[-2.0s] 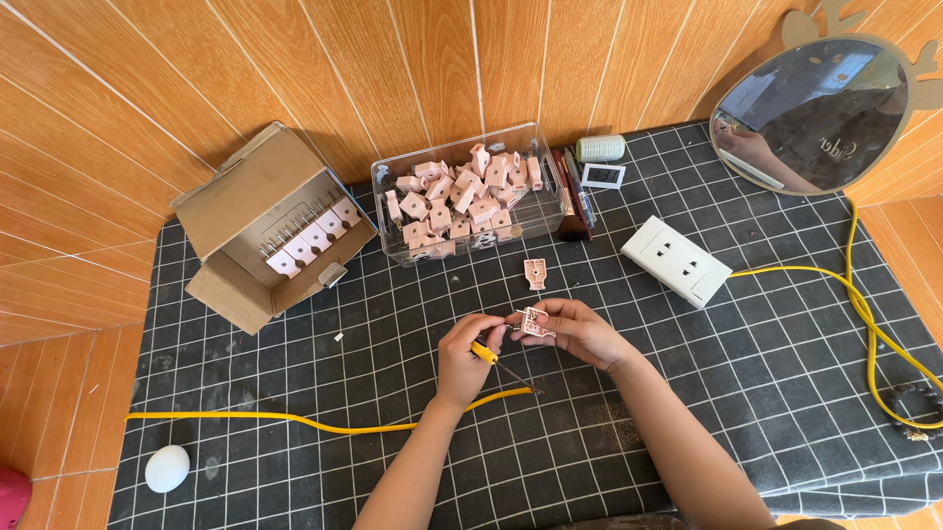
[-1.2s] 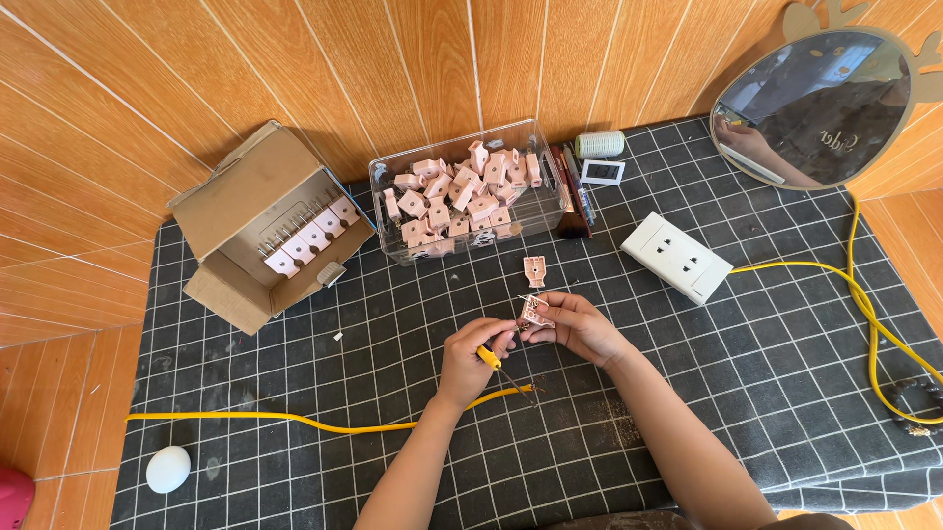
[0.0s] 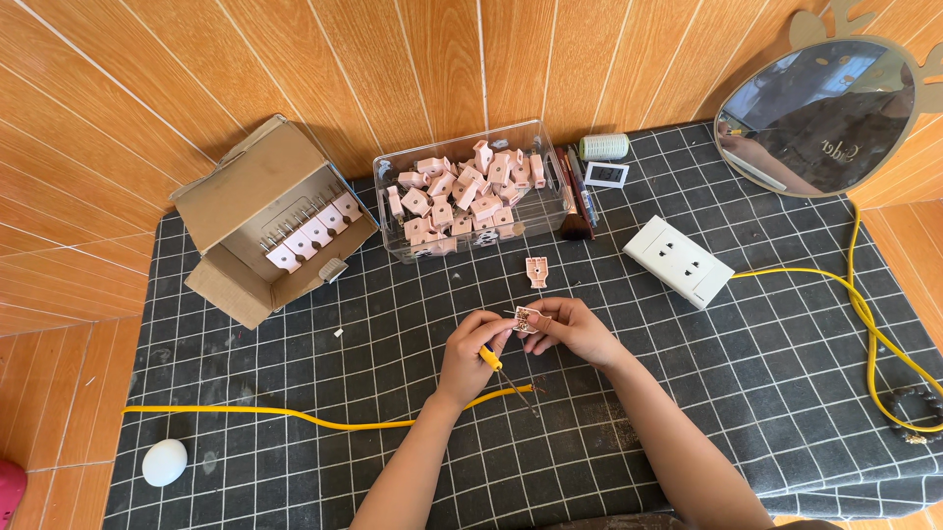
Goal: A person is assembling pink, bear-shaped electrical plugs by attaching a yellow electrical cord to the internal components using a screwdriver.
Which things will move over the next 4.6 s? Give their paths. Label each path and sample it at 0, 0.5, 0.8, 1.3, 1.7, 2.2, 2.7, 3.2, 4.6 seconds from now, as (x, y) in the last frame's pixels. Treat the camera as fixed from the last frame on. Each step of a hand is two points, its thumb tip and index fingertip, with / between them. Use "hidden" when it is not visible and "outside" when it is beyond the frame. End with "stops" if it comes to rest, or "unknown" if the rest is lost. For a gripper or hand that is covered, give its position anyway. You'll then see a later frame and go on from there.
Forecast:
yellow-handled screwdriver: (492, 361) (491, 361) (454, 343) (464, 307) (477, 321) (480, 320) (483, 314) (490, 312) (473, 311)
pink plug body with prongs: (526, 319) (531, 325) (534, 314) (545, 298) (553, 293) (553, 290) (554, 287) (555, 288) (533, 307)
pink plug cover: (538, 271) (538, 271) (538, 271) (538, 271) (538, 271) (538, 271) (538, 271) (538, 271) (534, 294)
left hand: (506, 328)/(516, 320) (506, 329)/(515, 318) (472, 313)/(480, 299) (473, 318)/(468, 303) (493, 329)/(490, 317) (492, 326)/(491, 321) (493, 324)/(499, 317) (497, 327)/(503, 320) (473, 323)/(478, 319)
right hand: (526, 316)/(515, 317) (522, 329)/(517, 326) (529, 314)/(526, 311) (542, 297)/(536, 291) (549, 295)/(549, 290) (543, 297)/(549, 288) (546, 295)/(552, 284) (546, 296)/(553, 285) (535, 315)/(541, 309)

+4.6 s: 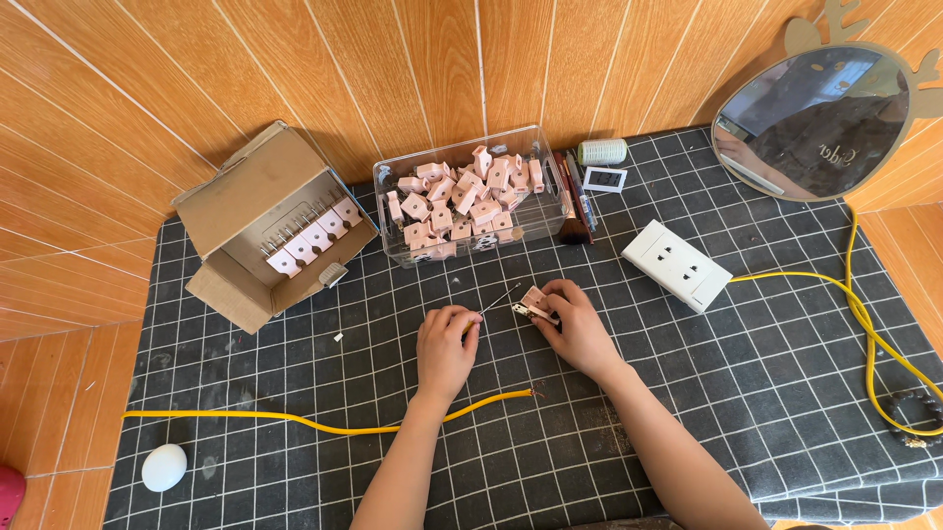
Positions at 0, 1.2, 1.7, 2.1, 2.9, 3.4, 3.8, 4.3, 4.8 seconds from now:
pink plug body with prongs: (533, 312) (524, 325) (529, 315) (527, 312) (521, 315) (517, 313) (516, 321) (515, 328) (510, 333)
pink plug cover: (535, 299) (511, 328) (502, 327) (504, 327) (506, 327) (510, 325) (511, 324) (513, 328) hidden
left hand: (473, 328)/(479, 324) (520, 347)/(503, 307) (514, 343)/(496, 304) (517, 345)/(497, 307) (518, 344)/(502, 309) (519, 343)/(507, 309) (517, 341)/(508, 309) (525, 347)/(514, 315) (498, 324)/(505, 339)
right hand: (536, 320)/(541, 314) (516, 324)/(512, 327) (526, 312)/(520, 316) (528, 309)/(519, 309) (536, 306)/(515, 303) (530, 309)/(511, 302) (522, 316)/(504, 306) (512, 334)/(503, 313) (513, 340)/(504, 320)

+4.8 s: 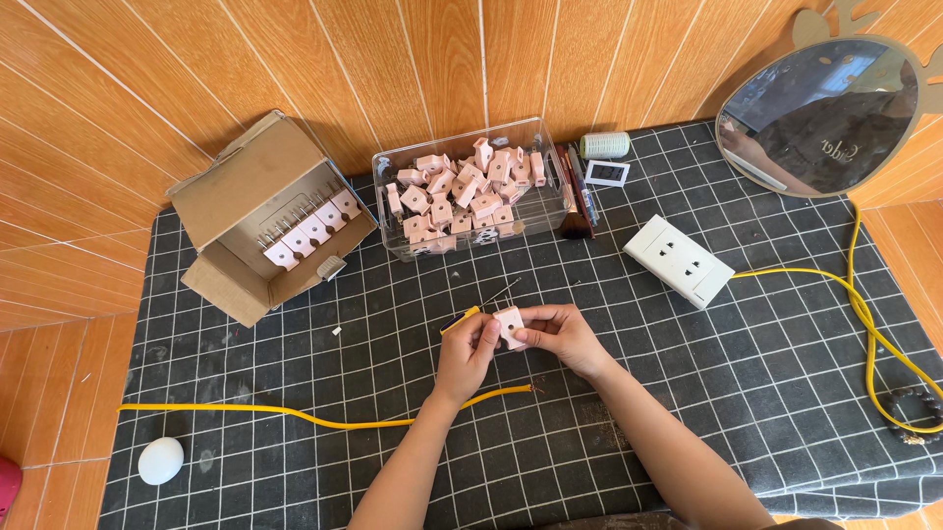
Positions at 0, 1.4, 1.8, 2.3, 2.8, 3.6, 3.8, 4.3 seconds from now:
yellow-handled screwdriver: (467, 315) (467, 315) (467, 315) (467, 315) (467, 315) (474, 312) (481, 311) (487, 321)
pink plug body with prongs: (510, 328) (512, 335) (512, 336) (516, 338) (512, 329) (575, 268) (573, 269) (562, 275)
left hand: (498, 319)/(504, 334) (506, 323)/(509, 341) (509, 322)/(511, 341) (508, 323)/(512, 345) (501, 319)/(508, 339) (470, 323)/(476, 306) (469, 312)/(480, 307) (497, 329)/(494, 317)
right hand: (512, 335)/(504, 314) (522, 329)/(524, 323) (513, 341)/(518, 331) (511, 335)/(509, 311) (508, 342)/(501, 326) (572, 275)/(569, 270) (568, 277)/(567, 270) (554, 286)/(559, 276)

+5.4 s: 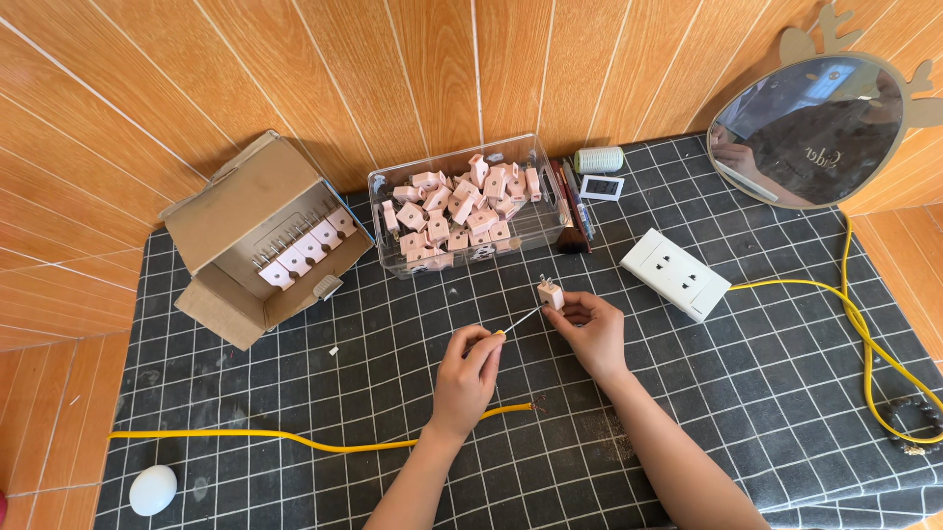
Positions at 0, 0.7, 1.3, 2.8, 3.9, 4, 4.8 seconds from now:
pink plug body with prongs: (551, 296) (550, 295) (549, 296) (547, 297) (552, 297) (554, 297) (569, 287)
left hand: (500, 344)/(501, 336) (496, 343)/(500, 333) (489, 343)/(493, 328) (489, 342)/(492, 325) (497, 345)/(503, 332) (479, 334)/(498, 331) (495, 351)/(496, 333)
right hand: (543, 311)/(556, 295) (544, 311)/(557, 294) (544, 311)/(556, 295) (542, 311)/(551, 297) (549, 314)/(560, 297) (553, 313)/(565, 296) (562, 298)/(566, 290)

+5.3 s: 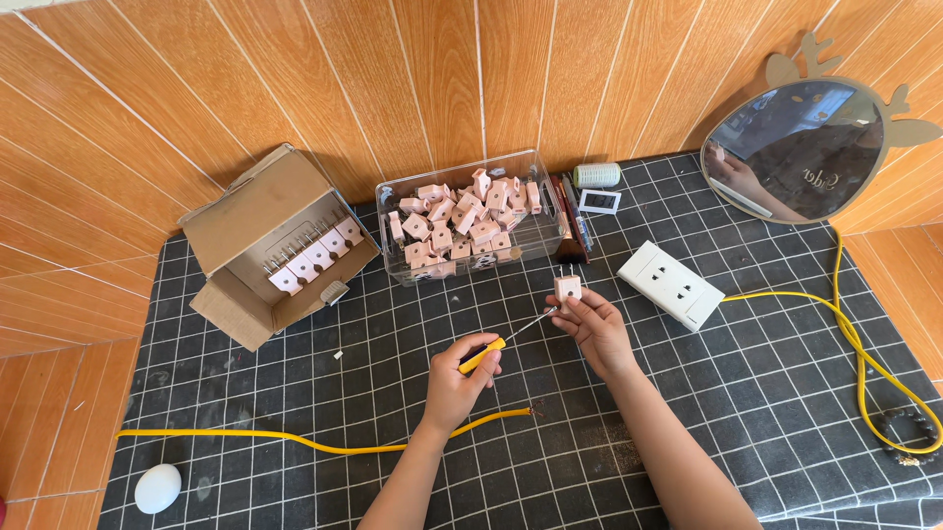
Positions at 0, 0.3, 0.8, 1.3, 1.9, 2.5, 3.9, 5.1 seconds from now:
yellow-handled screwdriver: (486, 352) (486, 352) (488, 351) (489, 351) (488, 350) (494, 354) (487, 343) (458, 351)
pink plug body with prongs: (569, 290) (572, 290) (573, 290) (575, 291) (565, 298) (558, 302) (559, 298) (364, 305)
left hand: (498, 354)/(499, 337) (497, 355)/(499, 337) (499, 355)/(500, 337) (500, 358)/(501, 338) (500, 354)/(499, 334) (505, 358)/(505, 340) (491, 349)/(494, 333) (358, 320)/(353, 311)
right hand: (570, 298)/(561, 287) (582, 291)/(564, 286) (590, 286)/(569, 284) (591, 288)/(568, 285) (583, 297)/(552, 281) (574, 306)/(548, 284) (555, 308)/(565, 288) (520, 346)/(503, 332)

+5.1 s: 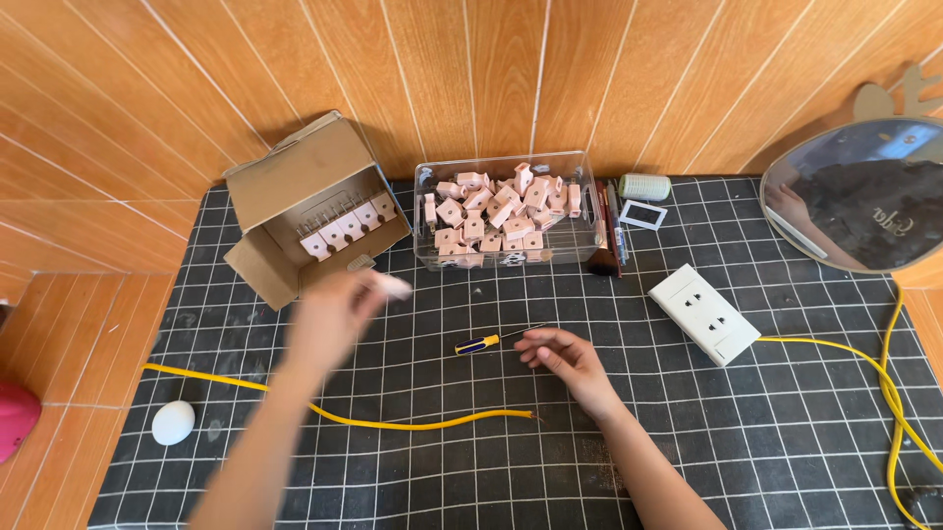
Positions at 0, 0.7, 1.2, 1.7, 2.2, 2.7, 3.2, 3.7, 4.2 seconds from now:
yellow-handled screwdriver: (482, 343) (482, 343) (482, 343) (482, 343) (482, 343) (482, 343) (482, 343) (482, 343) (506, 338)
pink plug body with prongs: (390, 286) hidden hidden (297, 259) stops
yellow cord with stripped end: (336, 418) (336, 418) (314, 416) (382, 390) (333, 382) (340, 399) (334, 404) (321, 406) (321, 406)
pink two-prong plug: (575, 199) (575, 199) (575, 199) (575, 199) (575, 199) (569, 231) (563, 266) (542, 327) (563, 326)
left hand: (381, 297)/(378, 288) (303, 251)/(301, 251) (315, 242)/(314, 241) (431, 232)/(426, 236) (517, 210)/(519, 208) (571, 216)/(573, 189) (565, 286)/(563, 260) (541, 350)/(535, 327) (523, 338)/(530, 325)
right hand: (537, 350)/(523, 333) (489, 420)/(477, 383) (493, 408)/(494, 406) (603, 383)/(600, 376) (561, 386)/(550, 376) (536, 393)/(532, 383) (525, 390)/(520, 381) (559, 345)/(543, 341) (575, 322)/(560, 313)

